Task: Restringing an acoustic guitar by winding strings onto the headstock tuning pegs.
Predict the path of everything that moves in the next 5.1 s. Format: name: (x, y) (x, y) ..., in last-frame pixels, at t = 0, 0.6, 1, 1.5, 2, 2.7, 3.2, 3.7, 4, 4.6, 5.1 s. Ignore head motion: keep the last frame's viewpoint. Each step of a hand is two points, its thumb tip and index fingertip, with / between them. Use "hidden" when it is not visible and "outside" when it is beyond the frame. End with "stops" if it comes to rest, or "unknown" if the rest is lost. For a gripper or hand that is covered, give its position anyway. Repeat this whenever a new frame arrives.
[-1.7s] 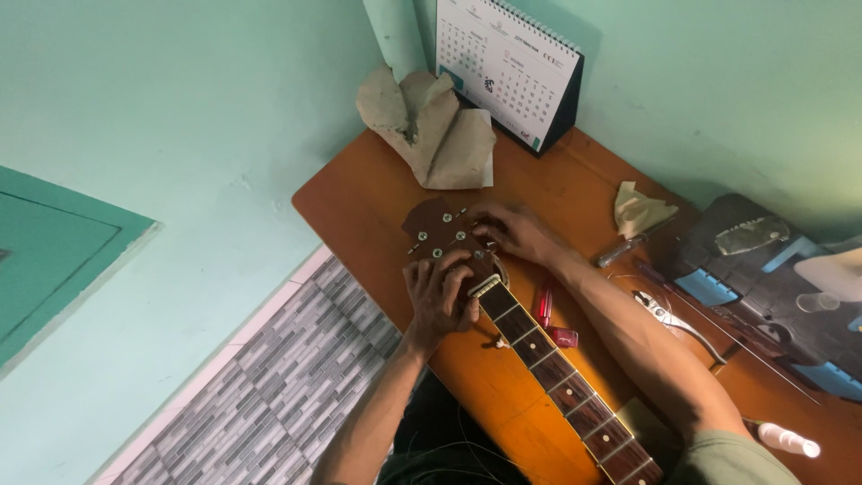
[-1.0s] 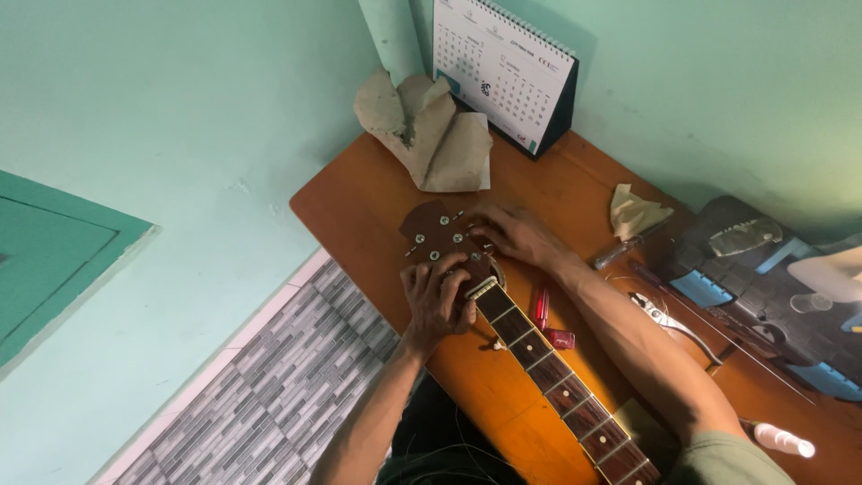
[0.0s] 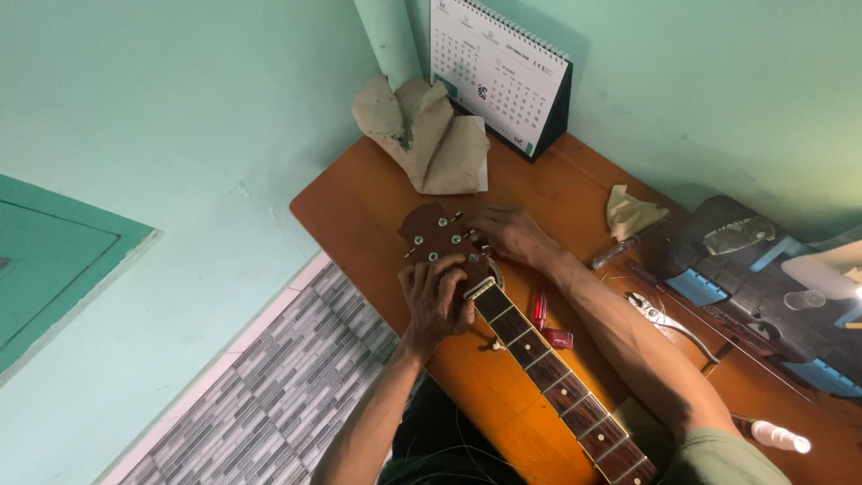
right hand: (478, 229)/(464, 230) (480, 232)/(467, 231) (477, 240)/(465, 223) (477, 234)/(479, 238) (481, 235)/(468, 230) (473, 235)/(463, 224) (473, 232)/(482, 239) (475, 233)/(468, 232) (470, 231)/(482, 237) (475, 232)/(460, 225) (470, 230)/(481, 235)

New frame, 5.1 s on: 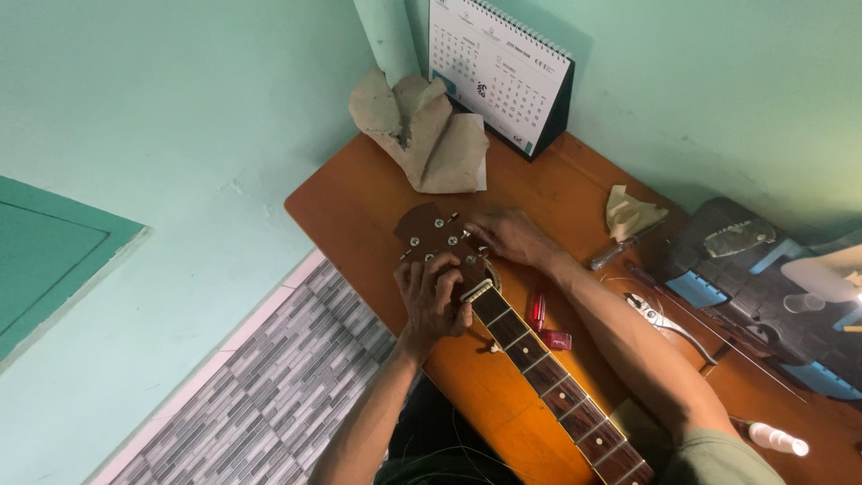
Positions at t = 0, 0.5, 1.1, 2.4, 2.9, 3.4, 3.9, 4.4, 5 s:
right hand: (468, 230)/(479, 235) (476, 234)/(471, 233) (474, 240)/(463, 234) (457, 252)/(453, 245) (455, 235)/(457, 237) (456, 236)/(456, 231) (467, 217)/(452, 215) (458, 219)/(450, 226) (457, 236)/(467, 230)

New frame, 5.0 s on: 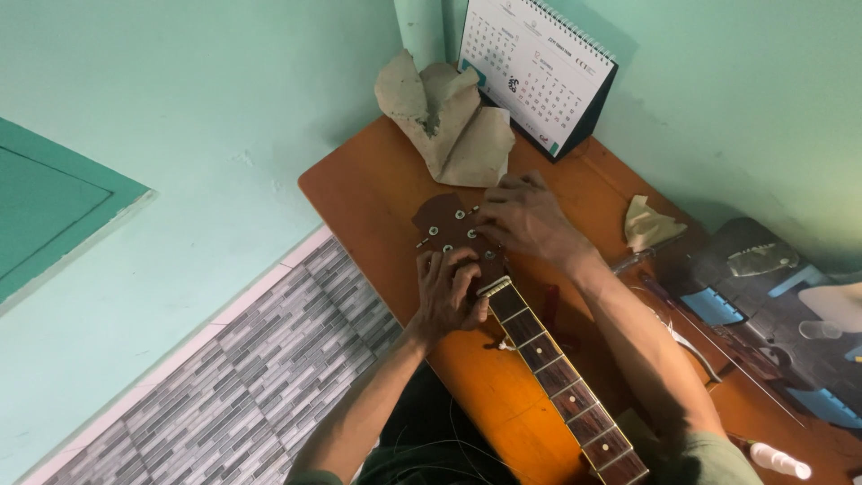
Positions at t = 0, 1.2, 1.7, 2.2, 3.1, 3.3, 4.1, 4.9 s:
acoustic guitar: (540, 352) (538, 351) (539, 350) (541, 350) (581, 417) (581, 417) (586, 425) (534, 358)
left hand: (491, 305)/(478, 274) (489, 301)/(476, 277) (488, 302)/(477, 278) (488, 302)/(475, 280) (426, 353)/(398, 319) (372, 411)/(357, 360) (465, 286)/(476, 271) (470, 302)/(487, 274)
right hand: (476, 230)/(487, 224) (481, 220)/(484, 216) (477, 216)/(483, 212) (476, 218)/(474, 215) (564, 288)/(564, 263) (574, 313)/(566, 277) (520, 266)/(525, 252) (495, 250)/(495, 252)

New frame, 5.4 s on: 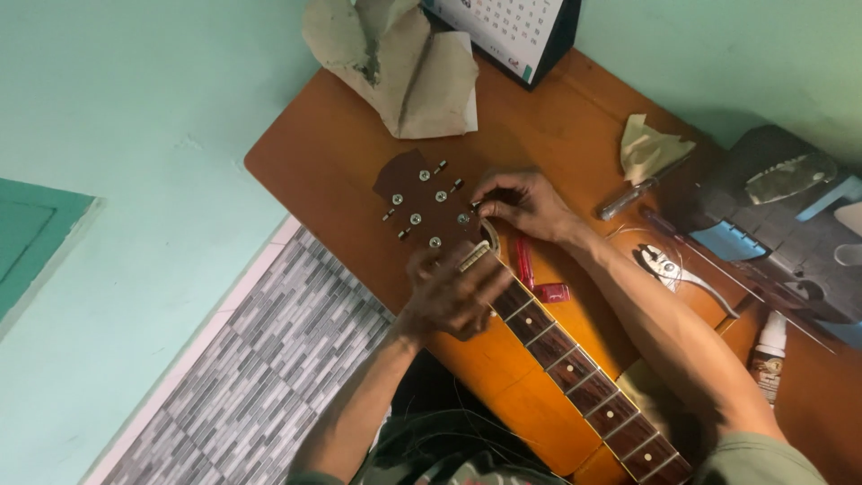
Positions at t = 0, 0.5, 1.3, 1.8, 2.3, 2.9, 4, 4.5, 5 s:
acoustic guitar: (545, 339) (555, 348) (552, 353) (564, 359) (574, 357) (598, 358) (594, 361) (593, 351) (581, 339)
left hand: (480, 302)/(507, 264) (518, 321)/(521, 320) (505, 307)/(516, 302) (510, 326)/(530, 310) (503, 321)/(522, 310) (533, 349)/(563, 320) unknown
right hand: (476, 218)/(473, 204) (482, 211)/(484, 214) (479, 227)/(474, 214) (489, 209)/(489, 219) (494, 204)/(488, 197) (517, 226)/(494, 200) (499, 204)/(482, 185) (500, 203)/(487, 177) (495, 187)/(481, 185)

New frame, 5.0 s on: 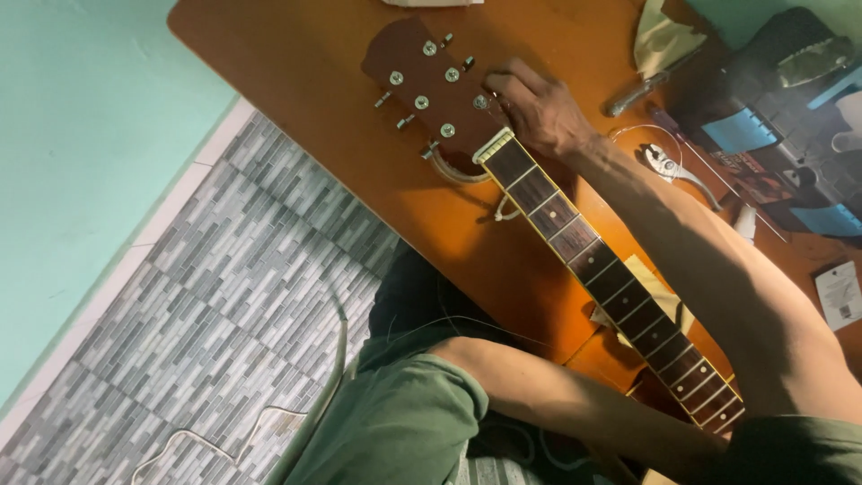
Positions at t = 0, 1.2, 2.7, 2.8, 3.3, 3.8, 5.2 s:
acoustic guitar: (579, 249) (577, 263) (525, 250) (538, 251) (548, 246) (551, 247) (569, 262)
left hand: outside (598, 450)/(612, 451) (418, 144)/(433, 88) (457, 186)/(471, 117) (462, 181)/(472, 114) (463, 186)/(478, 117) (579, 262)/(591, 245)
right hand: (497, 91)/(486, 86) (489, 92)/(479, 89) (471, 98)/(471, 106) (474, 95)/(471, 97) (492, 96)/(470, 94) (482, 95)/(472, 82) (481, 101)/(468, 81)

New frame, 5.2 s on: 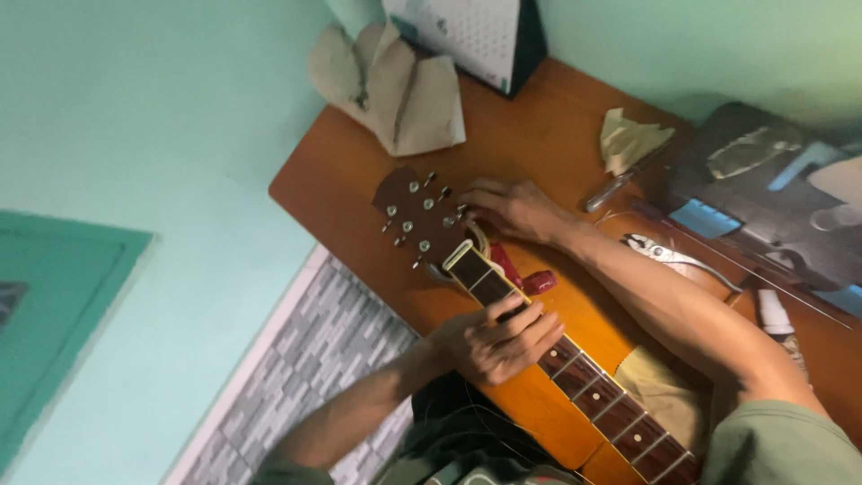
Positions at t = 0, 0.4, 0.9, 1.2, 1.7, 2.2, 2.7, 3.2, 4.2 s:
acoustic guitar: (550, 348) (561, 358) (558, 362) (560, 356) (565, 353) (571, 350) (567, 346) stops
left hand: (544, 348)/(561, 332) (554, 340)/(556, 334) (601, 356)/(563, 333) (601, 338)/(564, 335) (612, 342)/(568, 341) (612, 328)/(574, 332) (609, 319)/(572, 325) (607, 320)/(567, 332) (595, 311)/(556, 325)
right hand: (467, 216)/(457, 202) (467, 214)/(457, 203) (466, 222)/(448, 205) (472, 219)/(463, 212) (473, 206)/(468, 203) (477, 199)/(469, 201) (479, 213)/(468, 202) (471, 204)/(463, 192) (471, 205)/(461, 200)

